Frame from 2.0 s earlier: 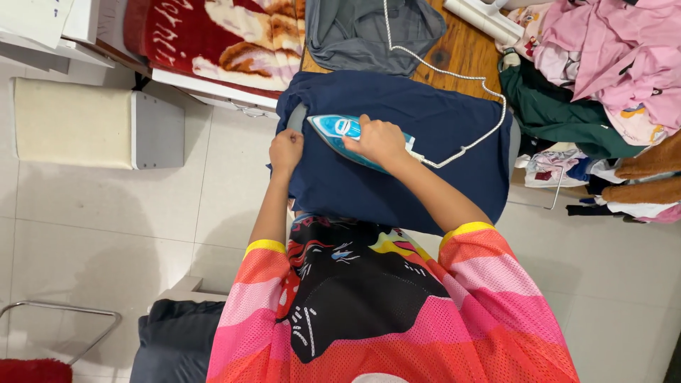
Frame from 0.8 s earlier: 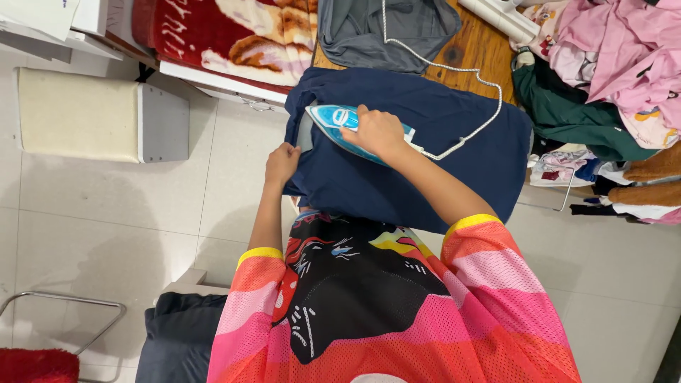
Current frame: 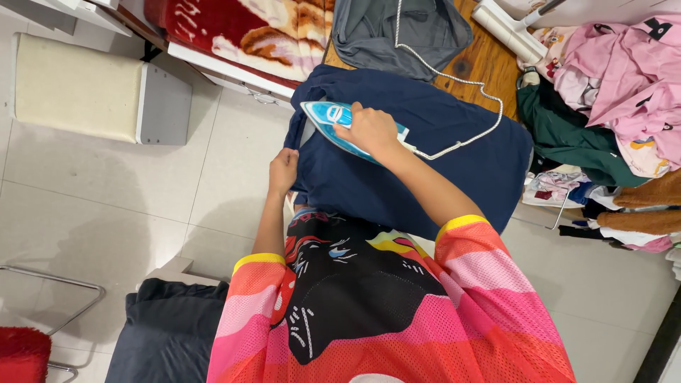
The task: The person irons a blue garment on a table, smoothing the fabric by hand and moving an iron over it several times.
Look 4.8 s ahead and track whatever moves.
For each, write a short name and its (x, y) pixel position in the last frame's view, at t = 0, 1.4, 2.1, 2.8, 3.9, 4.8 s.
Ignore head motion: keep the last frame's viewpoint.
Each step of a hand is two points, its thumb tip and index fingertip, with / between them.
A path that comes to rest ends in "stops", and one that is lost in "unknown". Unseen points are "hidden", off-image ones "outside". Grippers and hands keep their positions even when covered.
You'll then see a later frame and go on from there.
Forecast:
blue and white steam iron: (353, 131) (361, 140) (357, 140) (360, 146) (384, 140) (400, 158)
navy blue garment: (410, 149) (403, 150) (401, 149) (406, 148) (322, 120) (322, 120)
left hand: (296, 151)/(296, 157) (292, 152)/(294, 158) (295, 171)/(298, 164) (288, 158)/(289, 155) (294, 173)/(277, 167) (302, 182)/(292, 172)
right hand: (337, 127)/(360, 116) (345, 147)/(360, 129) (342, 148)/(356, 130) (349, 155)/(366, 136) (368, 142)/(388, 127) (398, 159)/(399, 137)

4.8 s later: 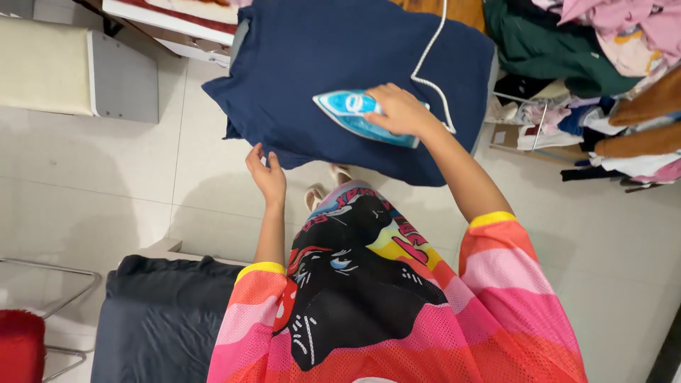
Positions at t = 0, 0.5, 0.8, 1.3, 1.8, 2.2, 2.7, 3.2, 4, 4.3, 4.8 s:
blue and white steam iron: (369, 117) (347, 113) (358, 117) (378, 121) (341, 115) (371, 138) (341, 125) (348, 142) (319, 132) (291, 126) (269, 121)
left hand: (272, 154)/(259, 145) (276, 161)/(264, 153) (282, 161)/(271, 153) (290, 160)/(284, 153) (291, 168)/(289, 163) (286, 167)/(284, 164) (285, 165)/(283, 162) (285, 165)/(283, 161) (245, 169)/(243, 166) (227, 168)/(225, 166) (211, 158)/(209, 155)
right hand: (368, 118)/(367, 95) (338, 107)/(341, 88) (351, 113)/(351, 91) (374, 119)/(375, 94) (328, 111)/(333, 90) (366, 141)/(367, 117) (331, 119)/(336, 101) (342, 145)/(342, 123) (305, 134)/(321, 117) (275, 126)/(290, 109) (254, 118)/(270, 103)

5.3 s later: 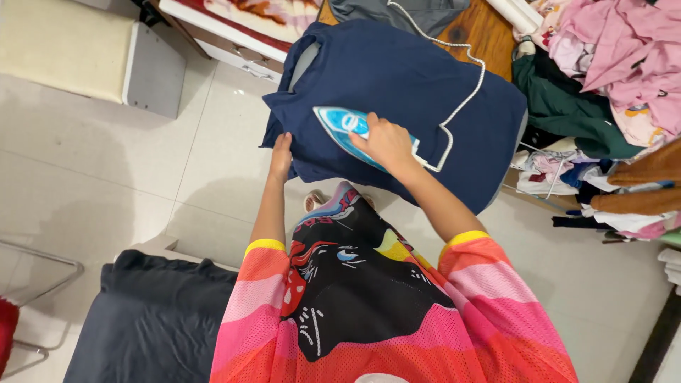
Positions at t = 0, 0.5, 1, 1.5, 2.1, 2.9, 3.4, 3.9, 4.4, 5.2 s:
blue and white steam iron: (363, 137) (348, 130) (332, 122) (347, 148) (331, 135) (342, 148) (365, 150) (421, 159) (440, 150) (403, 146)
navy blue garment: (399, 115) (387, 111) (375, 109) (376, 104) (373, 108) (375, 115) (396, 118) stops
left hand: (287, 133)/(292, 132) (277, 143)/(280, 144) (265, 143)/(270, 143) (257, 143)/(263, 145) (256, 143)/(261, 143) (258, 145)/(253, 139) (271, 157)/(267, 150) (303, 155)/(301, 149) (304, 150)/(303, 145) (260, 120)/(256, 113)
right hand: (351, 135)/(372, 125) (334, 127)/(356, 118) (317, 123)/(337, 109) (333, 160)/(347, 141) (316, 141)/(335, 124) (327, 152)/(345, 139) (353, 152)/(367, 139) (412, 163)/(429, 150) (434, 150)/(452, 141) (393, 148)/(410, 136)

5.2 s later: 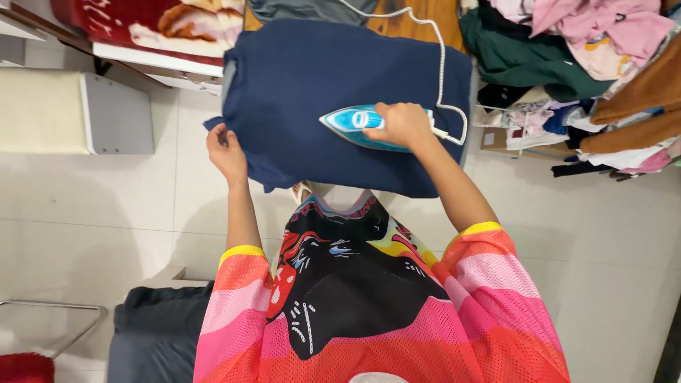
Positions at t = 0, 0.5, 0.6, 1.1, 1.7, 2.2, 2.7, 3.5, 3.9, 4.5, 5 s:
blue and white steam iron: (377, 127) (311, 112) (302, 110) (293, 110) (288, 83) (285, 78) (277, 79) (284, 85) (293, 88) (314, 98) (304, 98)
navy blue garment: (346, 106) (337, 108) (333, 107) (319, 103) (326, 109) (331, 107) (333, 104) (337, 105) (345, 102) (354, 107) (355, 106)
left hand: (230, 131)/(224, 125) (225, 125)/(217, 118) (226, 126)/(222, 122) (231, 122)/(232, 121) (230, 123)/(231, 128) (241, 144)/(245, 139) (247, 151)/(248, 144) (243, 149)/(245, 141) (242, 149)/(245, 146) (232, 126)/(227, 122) (241, 136)/(243, 139)
right hand: (366, 131)/(382, 115) (300, 122)/(313, 102) (292, 121)/(304, 101) (282, 116)/(295, 97) (283, 107)/(287, 83) (283, 100)/(283, 76) (273, 102)/(275, 79) (273, 102)/(281, 78) (277, 97)/(287, 72) (306, 109)/(319, 87) (288, 106)/(305, 87)

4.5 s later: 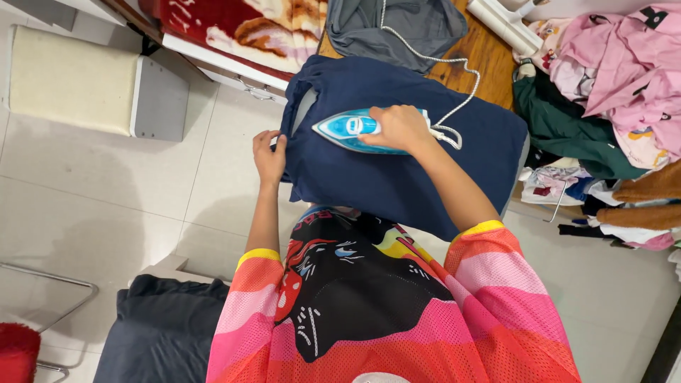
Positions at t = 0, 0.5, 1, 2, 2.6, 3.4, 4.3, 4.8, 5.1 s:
blue and white steam iron: (371, 130) (362, 128) (359, 126) (351, 127) (359, 123) (550, 164) (537, 185) (517, 153) (510, 170)
navy blue garment: (404, 145) (402, 143) (400, 143) (398, 142) (400, 143) (435, 151) stops
left hand: (282, 138)/(278, 134) (287, 149)/(287, 151) (284, 149)/(285, 152) (285, 148)/(287, 153) (285, 148)/(288, 153) (379, 137)/(381, 132) (449, 152)/(449, 147) (403, 136)/(400, 119) (400, 132)/(399, 112)
right hand: (362, 139)/(378, 121) (346, 132)/(365, 118) (341, 128)/(359, 113) (334, 124)/(354, 111) (340, 121)/(360, 107) (546, 165)/(569, 169) (532, 189)/(545, 182) (515, 143)/(530, 145) (505, 169)/(520, 165)

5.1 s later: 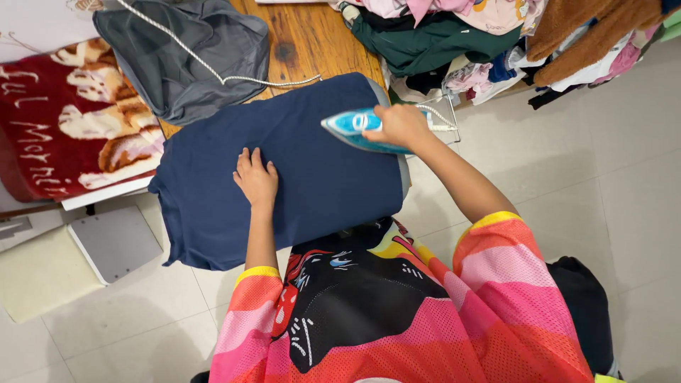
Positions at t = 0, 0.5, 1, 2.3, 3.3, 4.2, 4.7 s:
blue and white steam iron: (375, 130) (370, 131) (376, 150) (392, 120) (356, 155) (360, 138) (291, 159)
navy blue garment: (279, 170) (279, 170) (279, 170) (279, 170) (306, 180) (300, 177) (308, 181)
left hand: (270, 164)/(256, 149) (268, 164)/(252, 149) (269, 163)/(251, 148) (264, 164)/(247, 148) (201, 187)/(181, 185) (183, 190)/(187, 193) (190, 187)/(194, 186)
right hand: (366, 135)/(382, 118) (362, 124)/(385, 115) (369, 142)/(394, 135) (392, 98)/(409, 108) (352, 171)/(357, 149) (361, 118)/(376, 130) (277, 145)/(295, 155)

